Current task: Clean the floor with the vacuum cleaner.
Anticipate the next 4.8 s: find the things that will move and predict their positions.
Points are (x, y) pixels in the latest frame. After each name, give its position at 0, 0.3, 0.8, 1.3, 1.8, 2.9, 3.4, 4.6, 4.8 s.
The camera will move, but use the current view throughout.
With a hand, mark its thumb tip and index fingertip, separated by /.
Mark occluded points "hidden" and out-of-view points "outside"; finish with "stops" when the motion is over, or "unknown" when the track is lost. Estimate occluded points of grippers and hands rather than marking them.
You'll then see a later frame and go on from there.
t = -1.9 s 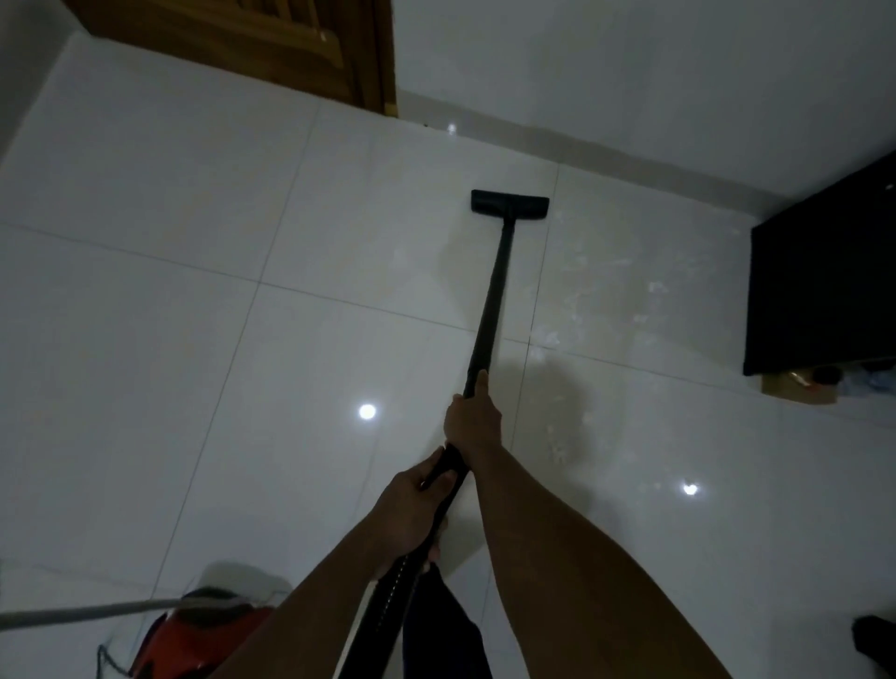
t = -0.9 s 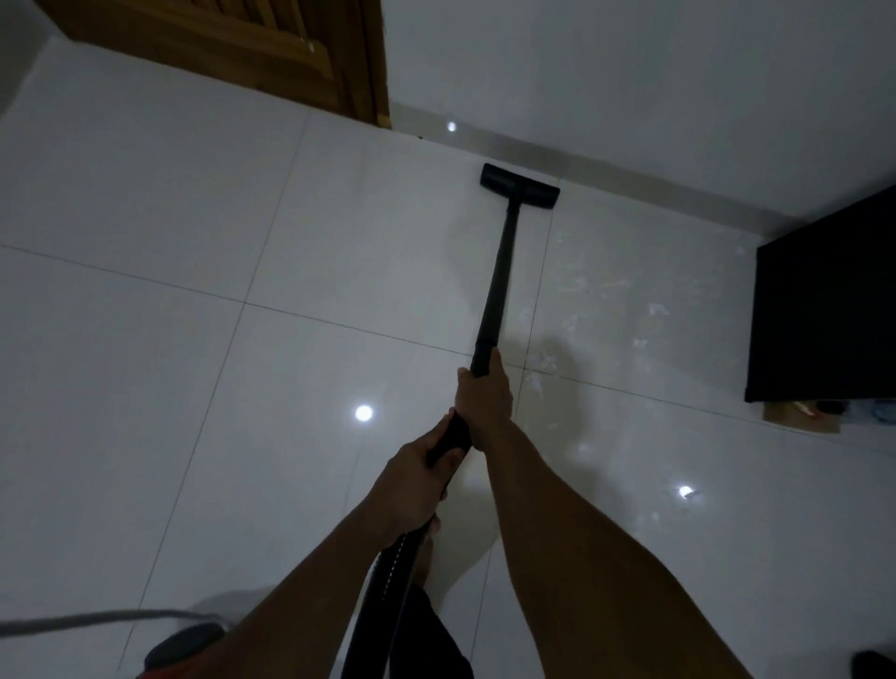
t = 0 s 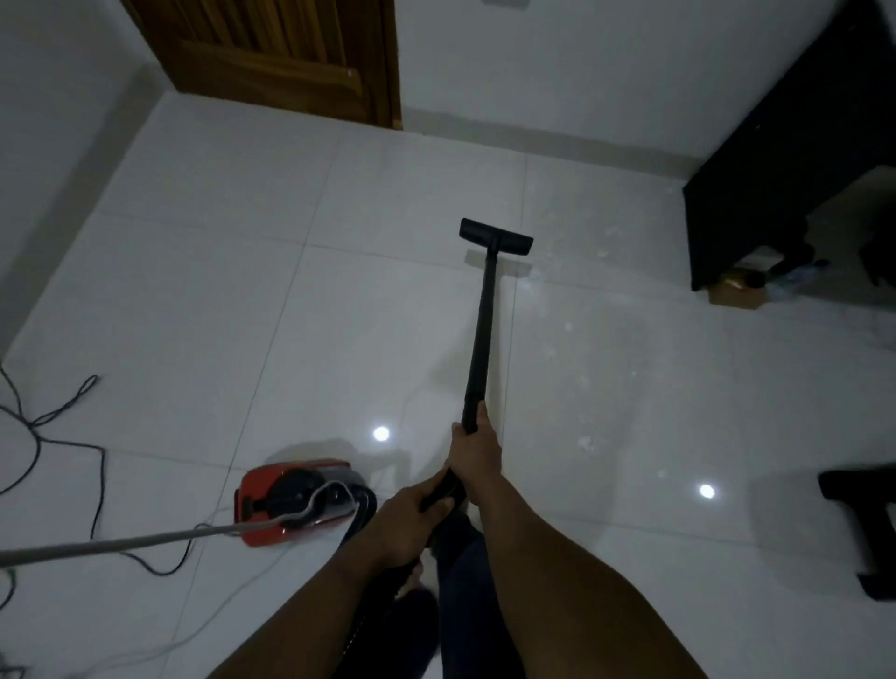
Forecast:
black vacuum wand with floor nozzle and hose: (483, 343) (523, 472) outside outside outside outside outside (573, 479) (571, 434)
left hand: (455, 491)/(462, 457) (496, 675)/(501, 622) outside outside outside outside outside (583, 633)/(571, 592) (582, 569)/(575, 543)
right hand: (457, 419)/(484, 399) (496, 556)/(523, 520) outside outside outside outside outside (557, 545)/(573, 508) (557, 498)/(571, 466)

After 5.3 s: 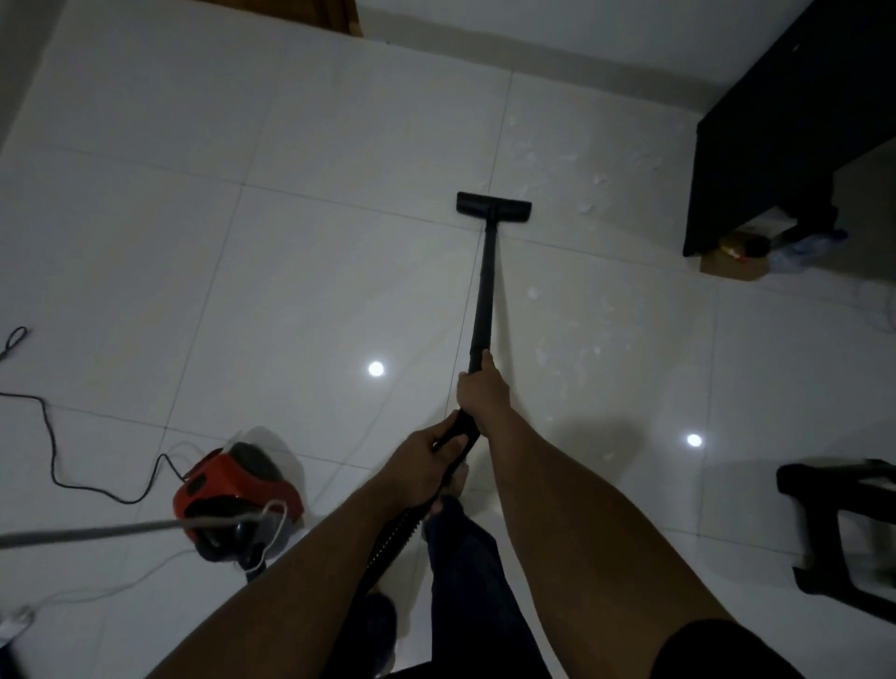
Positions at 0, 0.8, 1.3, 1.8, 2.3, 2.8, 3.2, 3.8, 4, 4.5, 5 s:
black vacuum wand with floor nozzle and hose: (484, 308) (502, 185) (511, 91) (514, 41) (506, 69) (474, 197) (501, 365) (542, 665) outside outside outside
left hand: (467, 433)/(468, 415) (477, 270)/(475, 258) (492, 163)/(486, 158) (503, 105)/(497, 98) (482, 150)/(477, 137) (444, 326)/(443, 293) (458, 534)/(462, 483) outside outside outside outside
right hand: (466, 375)/(490, 347) (482, 244)/(506, 227) (490, 159)/(513, 147) (495, 110)/(516, 101) (482, 140)/(504, 134) (451, 267)/(480, 252) (471, 430)/(502, 405) outside/(533, 669) outside outside outside

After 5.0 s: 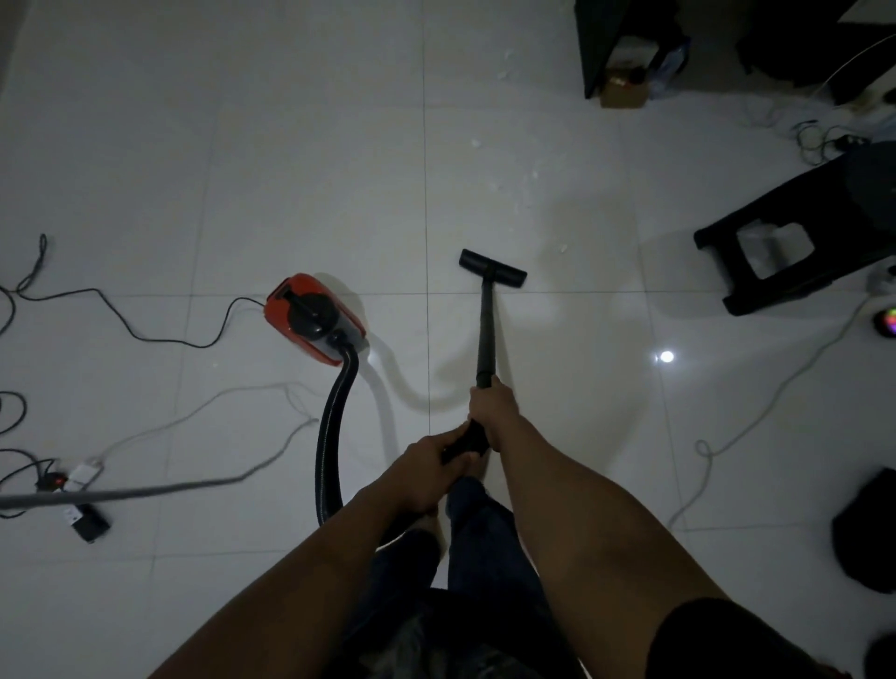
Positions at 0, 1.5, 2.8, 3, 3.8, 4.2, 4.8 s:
black vacuum wand with floor nozzle and hose: (487, 343) (535, 146) outside outside outside outside outside
left hand: (474, 449)/(471, 412) (554, 208)/(544, 202) outside/(502, 2) outside outside outside (505, 49)/(494, 40)
right hand: (473, 390)/(484, 379) (530, 201)/(535, 194) (501, 16)/(513, 15) outside outside outside (491, 34)/(506, 30)

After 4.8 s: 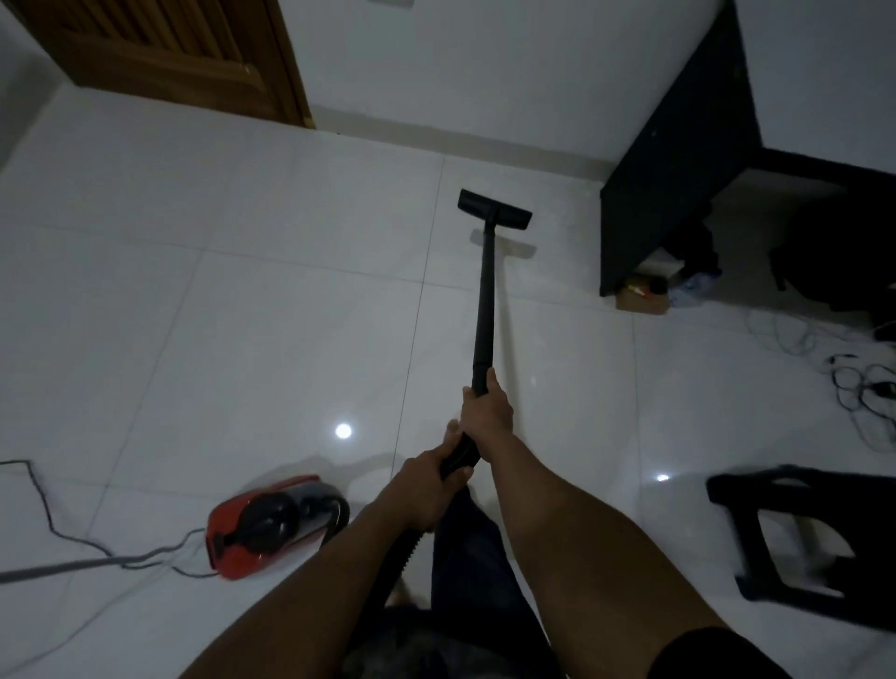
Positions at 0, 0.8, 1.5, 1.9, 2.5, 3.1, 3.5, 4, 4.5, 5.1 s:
black vacuum wand with floor nozzle and hose: (486, 319) outside outside outside outside (610, 608) (588, 491) (578, 350) (592, 214) (573, 164)
left hand: (470, 463)/(464, 422) outside outside outside outside outside (618, 645)/(592, 595) (595, 452)/(583, 434) (601, 279)/(588, 277) (588, 217)/(570, 215)
right hand: (468, 386)/(491, 366) outside outside outside outside (606, 676)/(607, 622) (578, 551)/(586, 516) (562, 391)/(572, 383) (579, 268)/(590, 255) (567, 210)/(575, 200)

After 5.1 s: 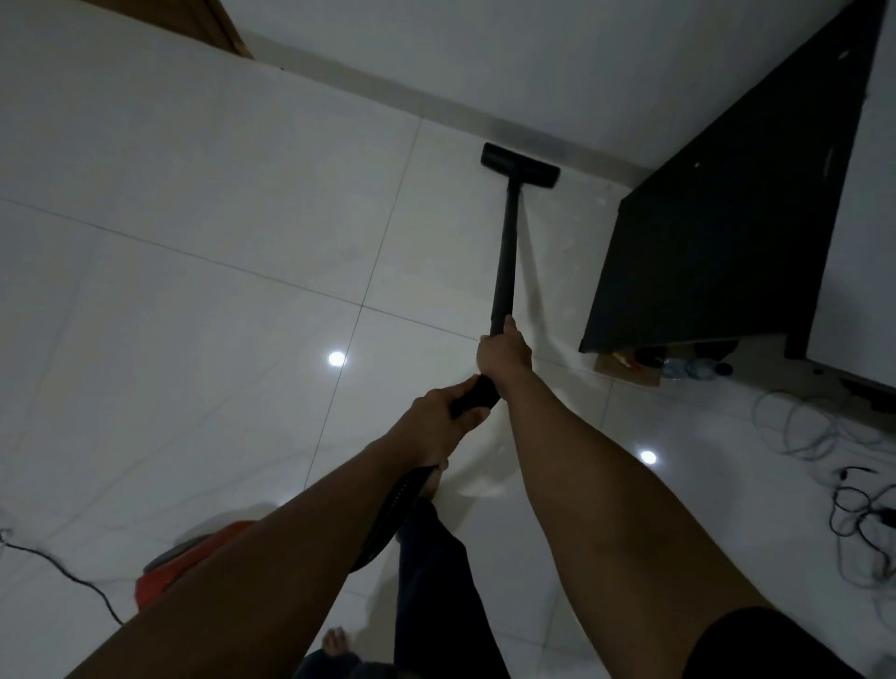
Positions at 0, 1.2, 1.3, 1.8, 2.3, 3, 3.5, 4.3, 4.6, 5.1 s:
black vacuum wand with floor nozzle and hose: (505, 277) (393, 569) (374, 648) outside outside outside outside (625, 417) (631, 334) (647, 266)
left hand: (484, 404)/(475, 370) outside outside outside outside outside outside (621, 567)/(610, 519) (631, 460)/(615, 422) (649, 382)/(634, 351)
right hand: (488, 340)/(511, 313) (370, 608)/(412, 570) outside/(395, 635) outside outside outside outside (592, 468)/(604, 434) (603, 387)/(619, 362) (621, 332)/(631, 306)

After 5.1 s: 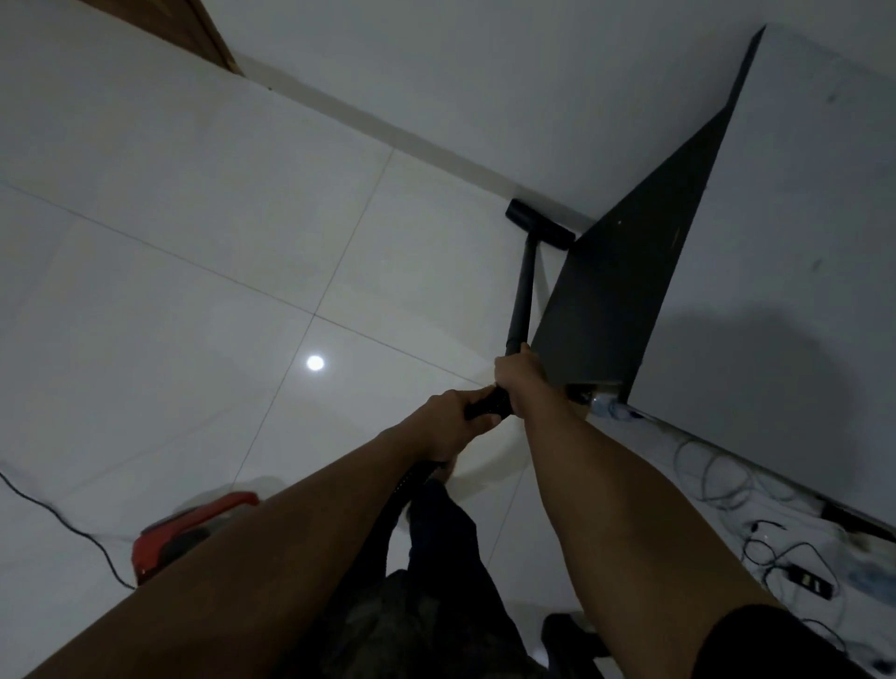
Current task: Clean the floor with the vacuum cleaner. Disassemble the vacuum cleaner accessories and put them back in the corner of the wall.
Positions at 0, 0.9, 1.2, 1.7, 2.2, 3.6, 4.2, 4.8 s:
black vacuum wand with floor nozzle and hose: (522, 308) (508, 293) (413, 291) (19, 510) outside outside outside outside
red and black vacuum canister: (185, 533) (185, 533) (185, 533) (185, 533) (185, 533) (185, 533) (209, 515) (211, 513)
left hand: (497, 410)/(497, 382) (474, 409)/(463, 371) (388, 423)/(369, 380) (8, 677)/outside outside outside (144, 564)/(143, 566) (159, 565)/(149, 563)
right hand: (502, 365)/(521, 342) (481, 352)/(502, 324) (402, 345)/(423, 314) (78, 510)/(102, 488) outside outside outside outside

